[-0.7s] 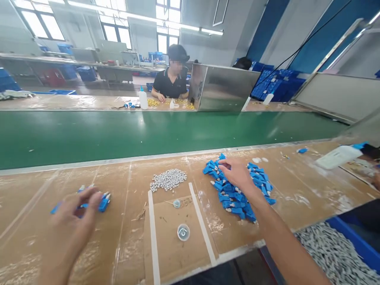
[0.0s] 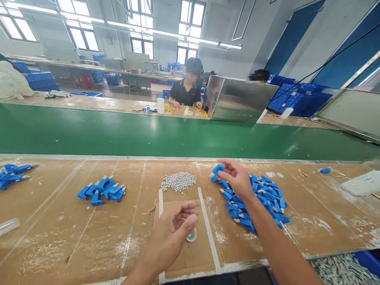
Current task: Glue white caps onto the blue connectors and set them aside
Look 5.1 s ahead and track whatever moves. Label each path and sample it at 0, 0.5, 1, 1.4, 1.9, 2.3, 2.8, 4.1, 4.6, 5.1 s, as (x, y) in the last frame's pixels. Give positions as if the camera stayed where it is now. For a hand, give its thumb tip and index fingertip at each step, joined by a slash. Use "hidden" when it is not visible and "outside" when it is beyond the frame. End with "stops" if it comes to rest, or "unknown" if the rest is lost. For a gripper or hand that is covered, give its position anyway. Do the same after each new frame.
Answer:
blue connector with white tip: (218, 170) (182, 212) (172, 222) (173, 224) (188, 234) (188, 235) (187, 235) (161, 236) (160, 239) (156, 236)
thin wooden glue stick: hidden hidden (194, 231) (194, 231) (197, 225) (192, 224) (191, 224) (189, 233) stops
left hand: (196, 215)/(198, 206) (183, 211)/(181, 209) (175, 219)/(172, 215) (172, 216)/(178, 216) (185, 225)/(195, 229) (186, 226)/(196, 234) (185, 226)/(194, 233) (160, 226)/(168, 227) (156, 230)/(165, 229) (154, 227)/(162, 226)
right hand: (216, 170)/(216, 163) (207, 223)/(206, 208) (195, 226)/(196, 230) (199, 229)/(199, 233) (209, 221)/(208, 222) (202, 224)/(200, 224) (199, 225)/(197, 226) (197, 211)/(198, 213) (188, 194)/(185, 199) (188, 187)/(188, 190)

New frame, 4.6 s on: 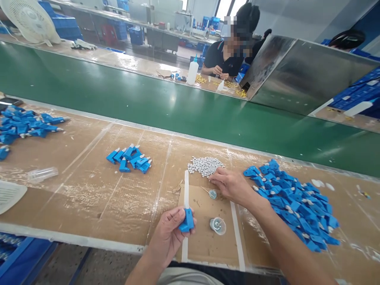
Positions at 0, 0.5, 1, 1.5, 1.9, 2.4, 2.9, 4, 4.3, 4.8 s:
blue connector with white tip: (187, 221) (184, 217) (233, 225) (254, 227) (248, 226) (242, 224) (239, 225) hidden hidden hidden
blue connector with white tip: hidden hidden hidden hidden hidden hidden hidden hidden (267, 191) (255, 215)
small white cap: hidden (219, 172) (279, 203) (267, 225) (258, 221) (250, 218) (246, 218) hidden hidden hidden
left hand: (184, 211)/(191, 211) (184, 209)/(189, 209) (233, 209)/(239, 214) (256, 220)/(256, 215) (249, 219)/(253, 220) (247, 218)/(251, 225) (248, 223)/(256, 224) (229, 216)/(233, 206) (253, 218)/(241, 192) (255, 227)/(250, 198)
right hand: (216, 180)/(210, 183) (222, 174)/(220, 177) (283, 207)/(275, 199) (273, 228)/(265, 224) (259, 224)/(257, 224) (251, 221)/(255, 220) (246, 223)/(238, 205) (249, 170)/(244, 165) (277, 196)/(268, 181) (264, 219)/(250, 214)

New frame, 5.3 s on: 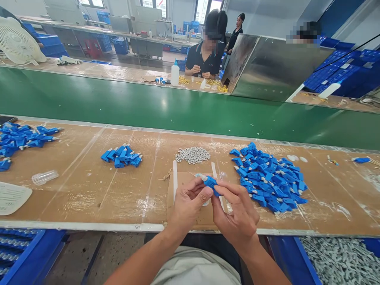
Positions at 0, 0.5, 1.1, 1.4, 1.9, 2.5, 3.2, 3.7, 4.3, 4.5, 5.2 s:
blue connector with white tip: (210, 184) (187, 183) (190, 185) (198, 192) (202, 195) (202, 194) (176, 188) (173, 189) (187, 184) (197, 184) (199, 184)
thin wooden glue stick: hidden (206, 196) (209, 196) (217, 188) (212, 187) (211, 187) (203, 198) (203, 198) (203, 198) hidden hidden
small white cap: hidden hidden hidden hidden hidden hidden hidden hidden (204, 167) (207, 175) (204, 178)
left hand: (212, 186)/(213, 178) (188, 178)/(190, 176) (189, 180)/(193, 181) (198, 186)/(202, 189) (202, 188)/(208, 193) (202, 189)/(207, 193) (175, 185)/(176, 184) (173, 183)/(173, 184) (185, 178)/(189, 178) (197, 178)/(200, 177) (198, 180)/(202, 178)
right hand: (213, 194)/(212, 186) (208, 195)/(206, 194) (214, 193)/(212, 196) (226, 185)/(224, 185) (221, 186)/(220, 185) (217, 187)/(215, 188) (207, 168)/(205, 170) (195, 163)/(194, 168) (204, 165)/(204, 169) (208, 174)/(207, 177) (205, 178)/(204, 182)

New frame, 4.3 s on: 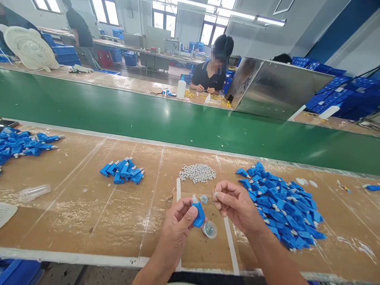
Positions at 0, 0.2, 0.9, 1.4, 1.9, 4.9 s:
blue connector with white tip: (198, 214) (210, 217) (212, 216) (209, 214) (210, 216) hidden
small white cap: (216, 194) (222, 206) (217, 209) (215, 208) (216, 211) hidden
left hand: (197, 208)/(199, 206) (211, 211)/(213, 207) (212, 211)/(214, 207) (210, 210)/(212, 205) (213, 212)/(214, 207) unknown
right hand: (218, 193)/(217, 196) (223, 205)/(221, 209) (219, 209)/(217, 214) (217, 208)/(215, 213) (216, 212)/(217, 213) (240, 160)/(239, 155)

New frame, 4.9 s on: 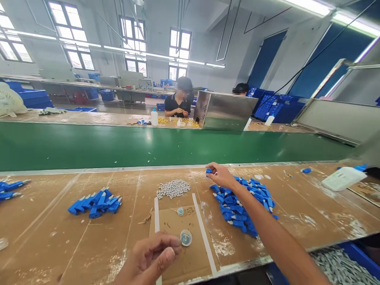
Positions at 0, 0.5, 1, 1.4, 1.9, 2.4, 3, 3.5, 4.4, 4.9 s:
blue connector with white tip: (209, 171) (191, 219) (159, 233) (162, 233) (182, 243) (183, 246) (183, 248) (180, 246) (158, 245) (158, 246)
thin wooden glue stick: (188, 236) (189, 236) (191, 237) (191, 237) (200, 227) (192, 234) (191, 236) (187, 233) (186, 239) (186, 239)
right hand: (204, 172)/(204, 168) (197, 232)/(198, 210) (188, 231)/(190, 235) (191, 237)/(190, 239) (204, 223)/(204, 223) (196, 233)/(193, 231) (195, 239)/(191, 239) (196, 235)/(193, 234) (179, 197)/(176, 201) (175, 200)/(174, 205)

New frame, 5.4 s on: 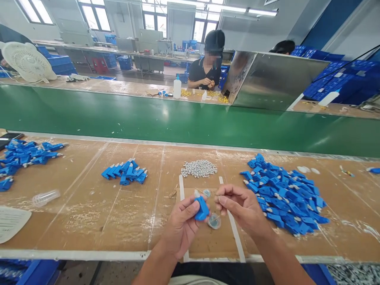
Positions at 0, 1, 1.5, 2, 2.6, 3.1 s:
blue connector with white tip: (201, 208) (221, 225) (216, 224) (217, 227) (216, 228) (224, 232)
small white cap: (217, 199) (231, 220) (229, 218) (226, 219) (222, 221) (231, 225)
left hand: (200, 203)/(206, 199) (223, 219)/(227, 214) (215, 213)/(219, 222) (216, 217)/(220, 224) (216, 218)/(217, 223) (227, 223)/(233, 233)
right hand: (220, 199)/(217, 198) (234, 219)/(232, 221) (233, 218)/(230, 220) (232, 221)/(228, 226) (232, 225)/(223, 225) (234, 226)/(216, 215)

